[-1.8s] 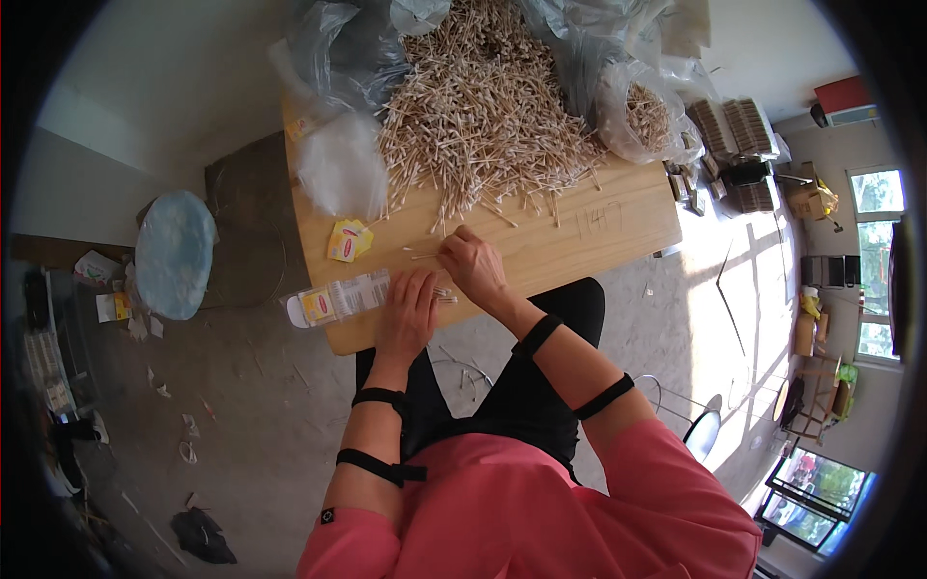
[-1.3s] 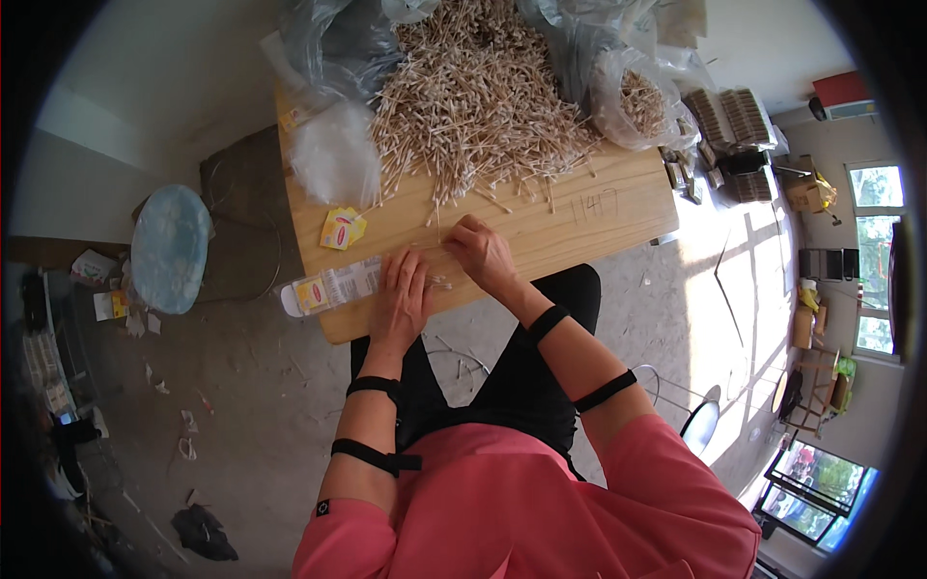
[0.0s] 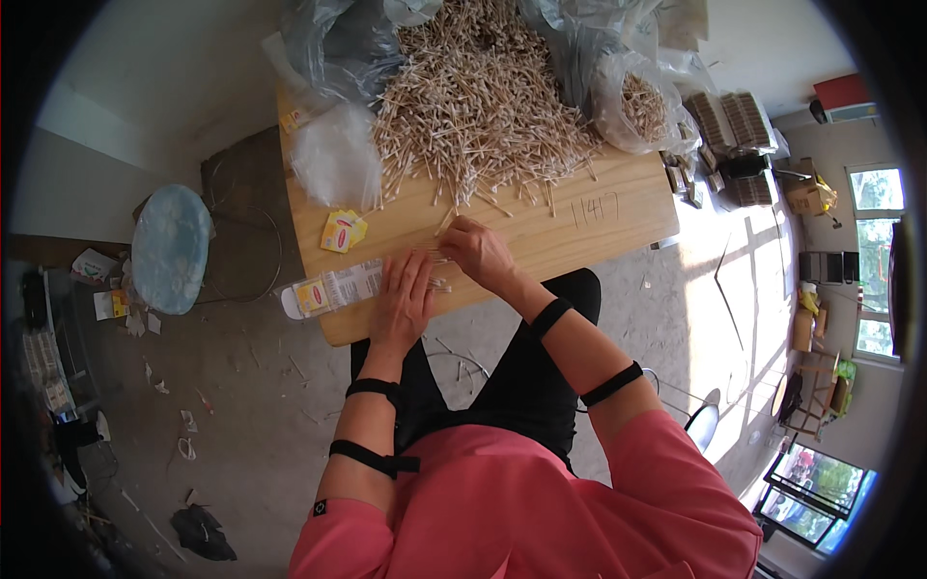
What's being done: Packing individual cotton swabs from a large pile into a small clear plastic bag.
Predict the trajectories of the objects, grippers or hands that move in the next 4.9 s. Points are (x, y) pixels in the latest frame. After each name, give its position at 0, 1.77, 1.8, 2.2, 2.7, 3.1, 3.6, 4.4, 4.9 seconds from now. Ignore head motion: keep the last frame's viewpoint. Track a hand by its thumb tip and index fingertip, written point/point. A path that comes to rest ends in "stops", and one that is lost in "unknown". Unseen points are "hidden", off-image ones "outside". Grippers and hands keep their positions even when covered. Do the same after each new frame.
small bunch of cotton swabs: (433, 281) (435, 274) (436, 275) (438, 273) (429, 271) (428, 261) (426, 262) (388, 274) (388, 274)
left hand: (429, 292)/(428, 258) (430, 291)/(427, 257) (430, 291)/(428, 258) (430, 292)/(428, 257) (435, 296)/(419, 248) (426, 275)/(402, 230) (402, 248)/(386, 219) (342, 300)/(322, 269) (411, 323)/(379, 261)
right hand: (447, 244)/(446, 240) (462, 226)/(460, 223) (463, 225)/(461, 222) (464, 221)/(462, 219) (452, 239)/(438, 237) (483, 249)/(475, 236) (464, 242)/(460, 223) (415, 280)/(404, 245) (396, 284)/(393, 246)

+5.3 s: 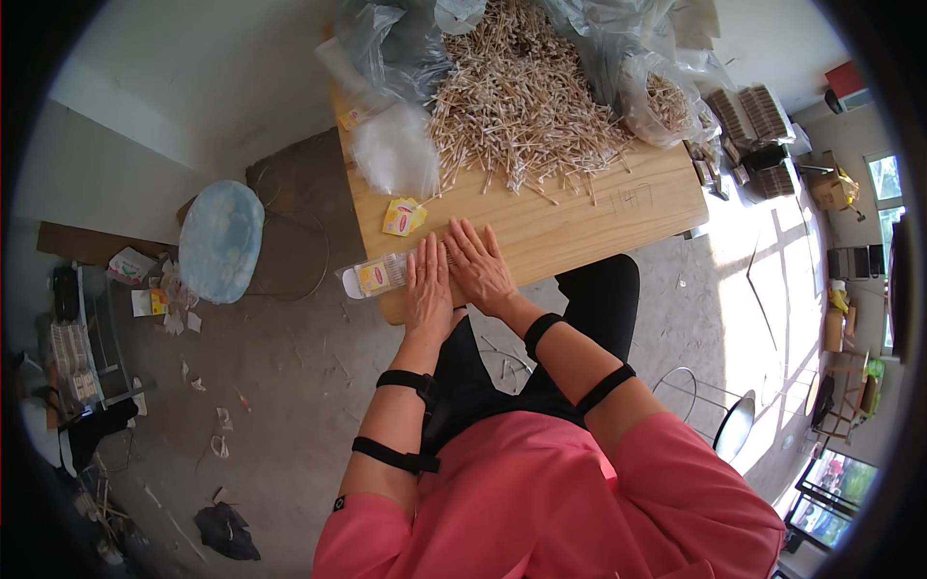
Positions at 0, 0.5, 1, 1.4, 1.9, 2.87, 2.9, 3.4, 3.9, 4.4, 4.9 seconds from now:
small bunch of cotton swabs: (446, 256) (448, 257) (428, 263) (420, 266) (410, 268) (411, 266) (410, 266) (407, 267) stops
left hand: (463, 308)/(440, 242) (425, 306)/(382, 258) (414, 304)/(379, 258) unknown
right hand: (453, 270)/(449, 234) (455, 268)/(451, 231) (434, 276)/(431, 239) unknown

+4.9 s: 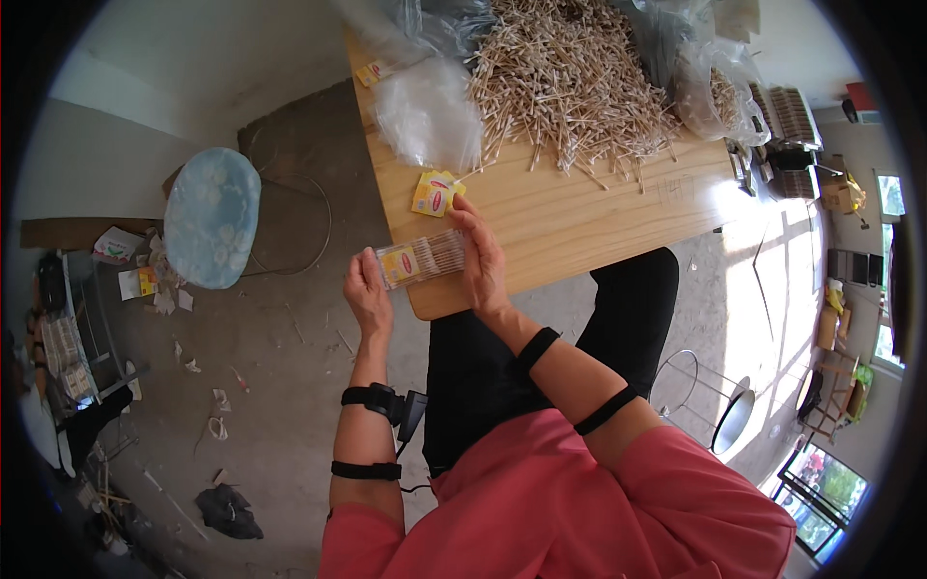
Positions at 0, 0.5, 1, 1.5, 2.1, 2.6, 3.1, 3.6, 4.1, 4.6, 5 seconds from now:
small clear plastic bag with yellow label: (416, 259) (422, 256) (442, 252) stops
small bunch of cotton swabs: (435, 253) (415, 259) hidden hidden hidden hidden hidden hidden hidden hidden hidden
left hand: (370, 249)/(380, 259) (379, 250)/(383, 258) (408, 254)/(408, 239) (440, 209)/(435, 178) (370, 195)/(367, 180) (554, 254)/(558, 233) (549, 240)/(556, 213) (540, 248)/(539, 240) (520, 251)/(520, 242) (524, 252)/(522, 238) (529, 251)/(531, 229)
right hand: (466, 236)/(453, 214) (429, 242)/(417, 223) (532, 229)/(525, 220) (539, 256)/(533, 247) (565, 206)/(565, 197) (575, 202)/(575, 201) (582, 208)/(584, 205) (555, 205)/(556, 201) (522, 190)/(520, 184) (542, 200)/(542, 198) (526, 163)/(536, 166)

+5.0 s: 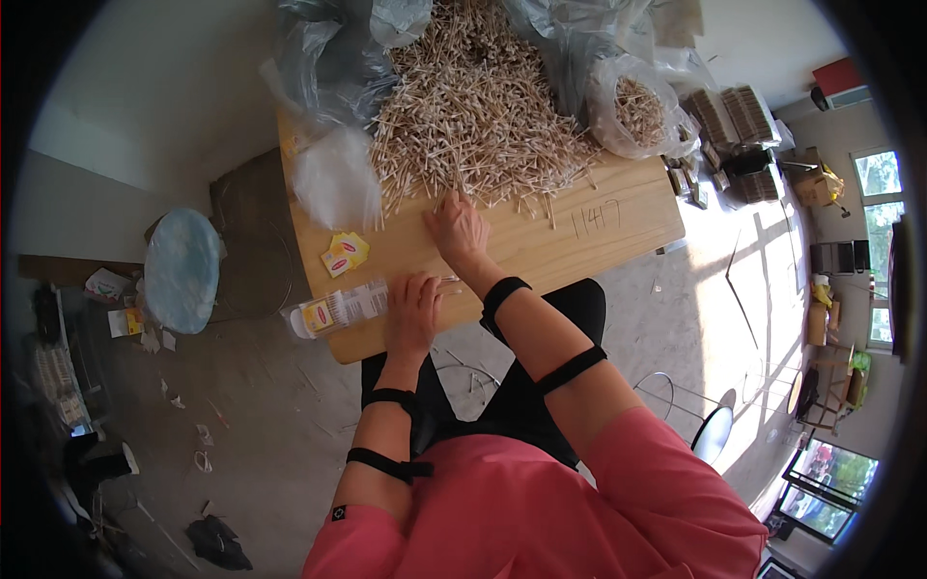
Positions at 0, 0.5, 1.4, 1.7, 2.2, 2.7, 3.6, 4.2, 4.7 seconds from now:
right hand: (430, 215)/(441, 215) (453, 262)/(458, 260) (463, 244)/(466, 241) (453, 256)/(454, 252) (451, 259)/(456, 260) (420, 248)/(431, 249) (428, 253)/(439, 252) (440, 249)/(449, 247) (454, 266)/(459, 264)

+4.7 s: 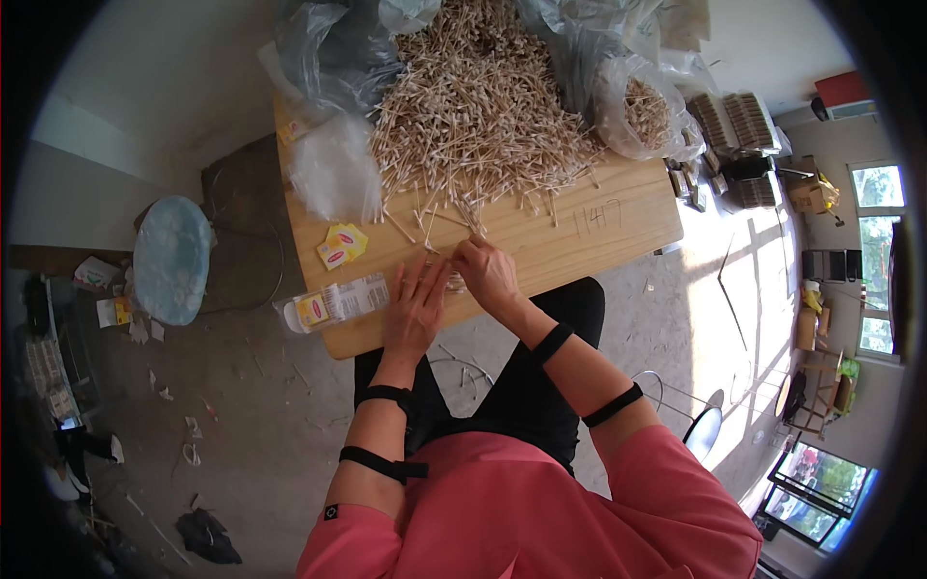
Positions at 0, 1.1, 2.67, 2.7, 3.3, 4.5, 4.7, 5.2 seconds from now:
left hand: (437, 298)/(445, 266) (439, 292)/(442, 264) (439, 293)/(439, 261) (439, 293)/(439, 261) (438, 296)/(425, 255) (427, 306)/(428, 267) (427, 308)/(427, 264) (441, 309)/(439, 259)
right hand: (455, 260)/(460, 259) (436, 233)/(447, 232) (446, 246)/(449, 245) (444, 235)/(447, 234) (471, 245)/(467, 233) (460, 295)/(455, 267) (474, 296)/(477, 263) (443, 304)/(455, 264)

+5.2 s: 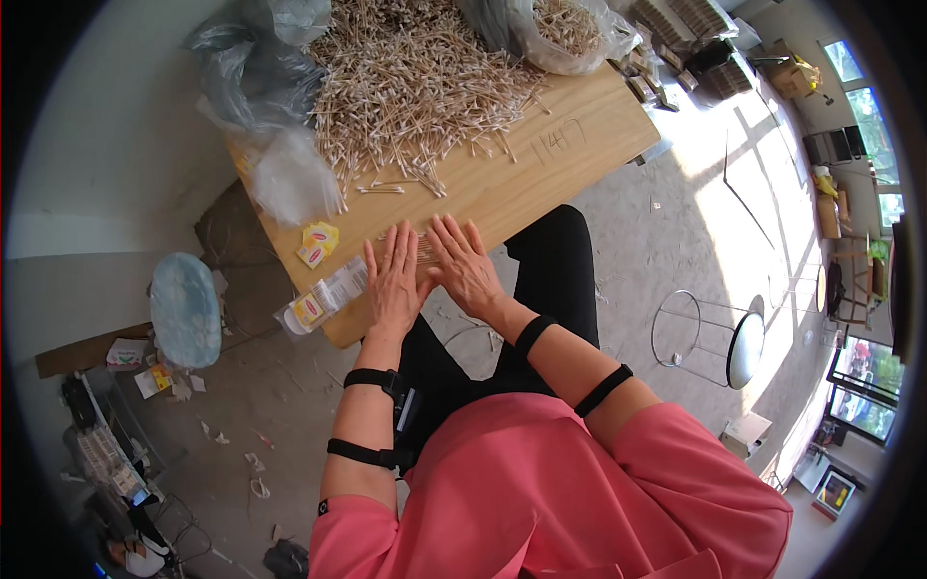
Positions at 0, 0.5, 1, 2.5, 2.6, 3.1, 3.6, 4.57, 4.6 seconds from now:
small bunch of cotton swabs: (422, 253) (409, 249) (406, 251) (371, 265) (366, 271) (372, 266) (380, 266) stops
left hand: (431, 275)/(413, 228) (370, 238)/(350, 213) (385, 236)/(370, 210) (350, 263)/(337, 241) (335, 274)/(321, 251) (418, 321)/(372, 290) (409, 298)/(368, 256) (418, 310)/(372, 263) (419, 309)/(372, 262)
right hand: (430, 269)/(431, 228) (454, 233)/(458, 200) (426, 226)/(427, 196) (388, 242)/(375, 216) (393, 244)/(381, 215) (390, 282)/(374, 239) (393, 274)/(377, 240) stops

